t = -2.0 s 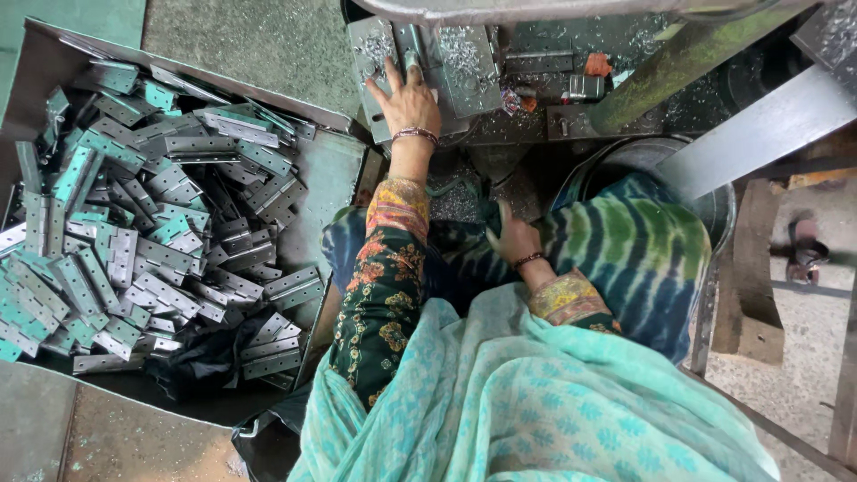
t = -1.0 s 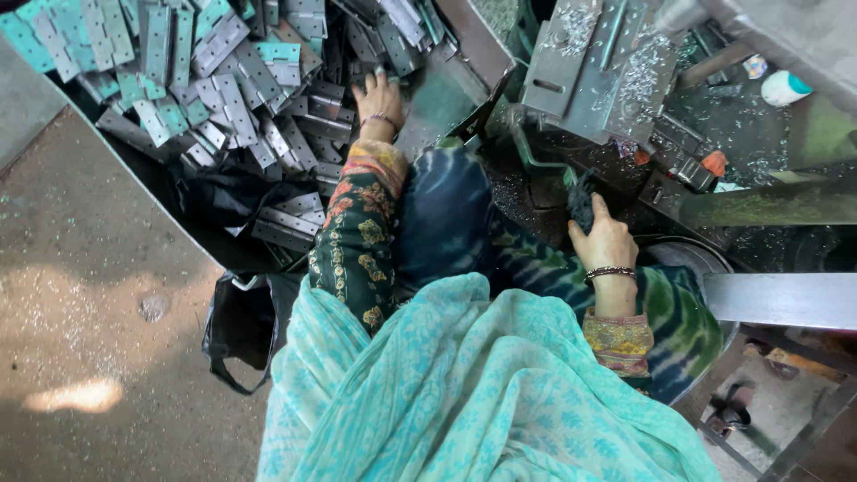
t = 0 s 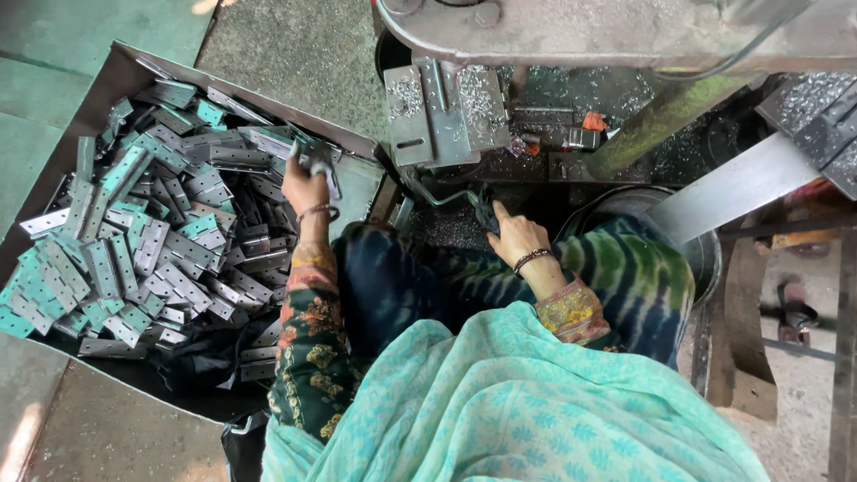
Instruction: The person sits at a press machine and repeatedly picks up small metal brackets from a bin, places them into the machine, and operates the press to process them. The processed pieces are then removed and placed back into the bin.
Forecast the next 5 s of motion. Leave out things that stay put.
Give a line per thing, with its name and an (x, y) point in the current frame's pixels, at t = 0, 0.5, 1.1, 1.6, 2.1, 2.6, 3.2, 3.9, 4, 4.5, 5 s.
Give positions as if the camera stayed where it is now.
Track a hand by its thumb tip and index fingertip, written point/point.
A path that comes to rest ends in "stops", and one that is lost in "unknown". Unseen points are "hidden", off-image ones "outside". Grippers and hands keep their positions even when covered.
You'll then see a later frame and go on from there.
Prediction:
steel hinge: (316, 158) (444, 136) (444, 126) (441, 118) (438, 102) (437, 99) (430, 100) (439, 131) (439, 131) (457, 156) (454, 152)
bent lever with black wrapped grip: (485, 210) (484, 211) (490, 231) (489, 227) (490, 227) (488, 225) (483, 217) (485, 207) (485, 206) (495, 199) (477, 218)
left hand: (318, 167)/(299, 144) (450, 171)/(451, 153) (456, 151)/(456, 137) (450, 149)/(439, 138) (444, 139)/(435, 131) (438, 141)/(434, 131) (442, 132)/(430, 114) (435, 165)/(433, 149) (435, 163)/(435, 148) (444, 152)/(436, 146) (419, 151)/(410, 125)
right hand: (489, 236)/(497, 199) (491, 242)/(498, 202) (493, 261)/(504, 221) (494, 258)/(508, 223) (494, 261)/(509, 226) (491, 258)/(506, 222) (490, 253)/(503, 213) (488, 244)/(503, 209) (487, 245)/(503, 209) (486, 204)/(501, 177) (478, 170)/(475, 156)

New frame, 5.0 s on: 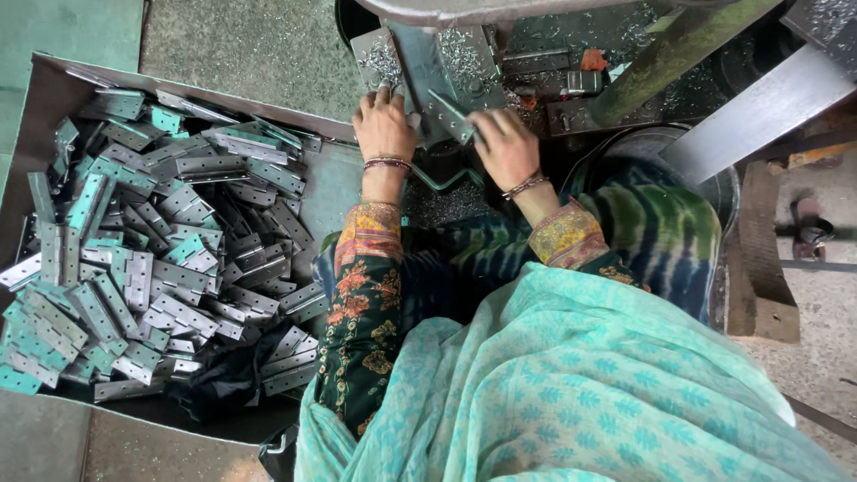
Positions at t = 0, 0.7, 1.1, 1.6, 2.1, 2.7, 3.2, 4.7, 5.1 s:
steel hinge: (451, 116) (432, 97) (429, 84) (425, 80) (426, 75) (421, 58) (423, 65) (417, 49) (417, 49)
bent lever with black wrapped grip: (487, 186) (499, 198) (497, 198) (494, 199) (499, 211) (501, 208) (500, 217) (489, 189) (493, 185)
left hand: (413, 121)/(398, 94) (447, 132)/(429, 115) (439, 123)/(426, 110) (433, 116)/(427, 115) (436, 119)/(429, 111) (435, 107)/(423, 91) (433, 99)/(421, 86) (335, 213)/(315, 197) (335, 213)/(306, 194)
right hand: (481, 133)/(476, 117) (511, 238)/(514, 191) (509, 238)/(517, 195) (505, 234)/(515, 191) (503, 241)/(513, 201) (506, 235)/(514, 193) (502, 233)/(513, 196) (496, 214)/(505, 173) (501, 217)/(510, 175)

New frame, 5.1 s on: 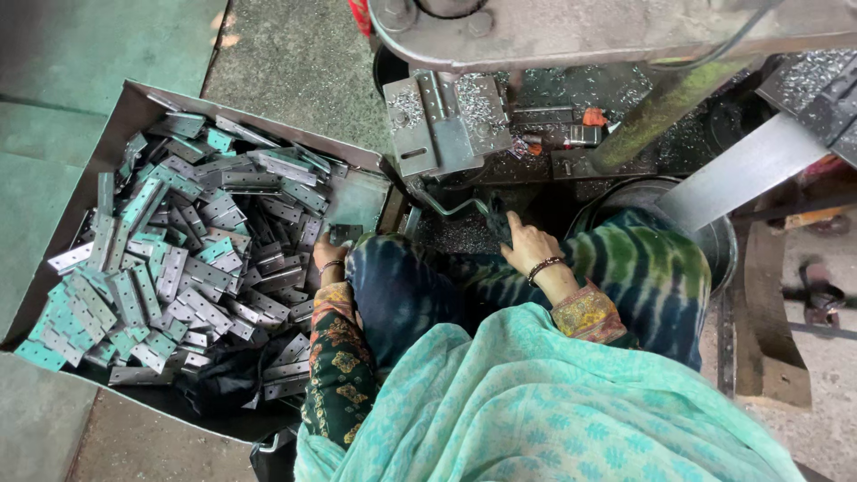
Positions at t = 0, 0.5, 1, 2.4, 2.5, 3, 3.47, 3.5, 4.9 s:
steel hinge: (344, 234) (360, 158) (449, 146) (436, 127) (439, 132) (437, 122) (437, 119) (437, 120) (430, 113)
bent lever with black wrapped grip: (497, 220) (497, 229) (497, 226) (499, 241) (501, 247) (499, 249) (499, 244) stops
left hand: (352, 238)/(328, 219) (362, 163)/(340, 132) (478, 188)/(470, 159) (455, 148)/(439, 133) (453, 149)/(438, 139) (445, 142)/(433, 132) (446, 135)/(432, 118) stops
right hand: (502, 249)/(513, 212) (503, 256)/(513, 218) (503, 258)/(512, 217) (499, 268)/(510, 231) stops

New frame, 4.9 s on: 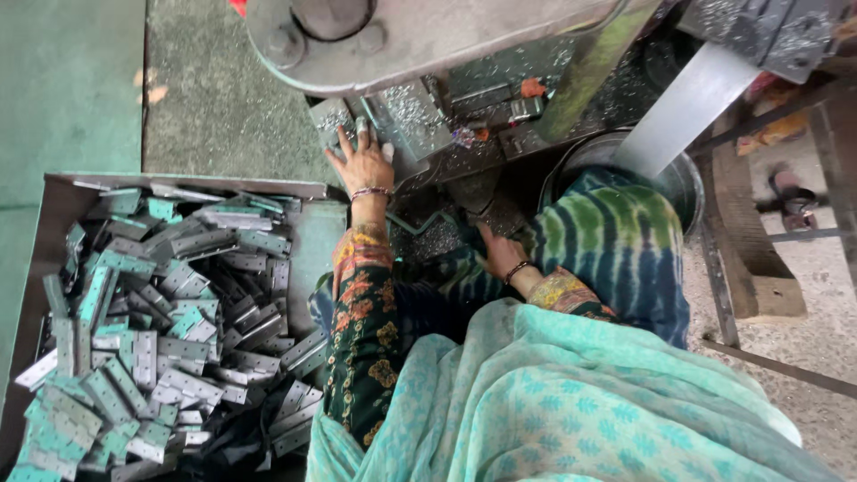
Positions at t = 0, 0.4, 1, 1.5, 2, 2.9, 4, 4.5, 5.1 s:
steel hinge: (371, 123) (374, 126) (395, 158) (394, 166) (432, 158) (394, 148) (374, 120) (374, 119) (367, 118)
bent lever with black wrapped grip: (469, 233) (467, 217) (463, 219) (459, 221) (459, 221) (446, 219) (463, 223) stops
left hand: (386, 143)/(371, 128) (399, 160)/(382, 149) (398, 192)/(394, 179) (393, 175)/(387, 166) (403, 169)/(407, 162) (403, 179)/(393, 172) (383, 153)/(372, 134) stops
right hand: (479, 255)/(481, 220) (478, 244)/(482, 207) (477, 247)/(481, 209) (455, 203)/(462, 169) (461, 157)/(460, 147) (449, 237)/(441, 216) (477, 255)/(481, 218) stops

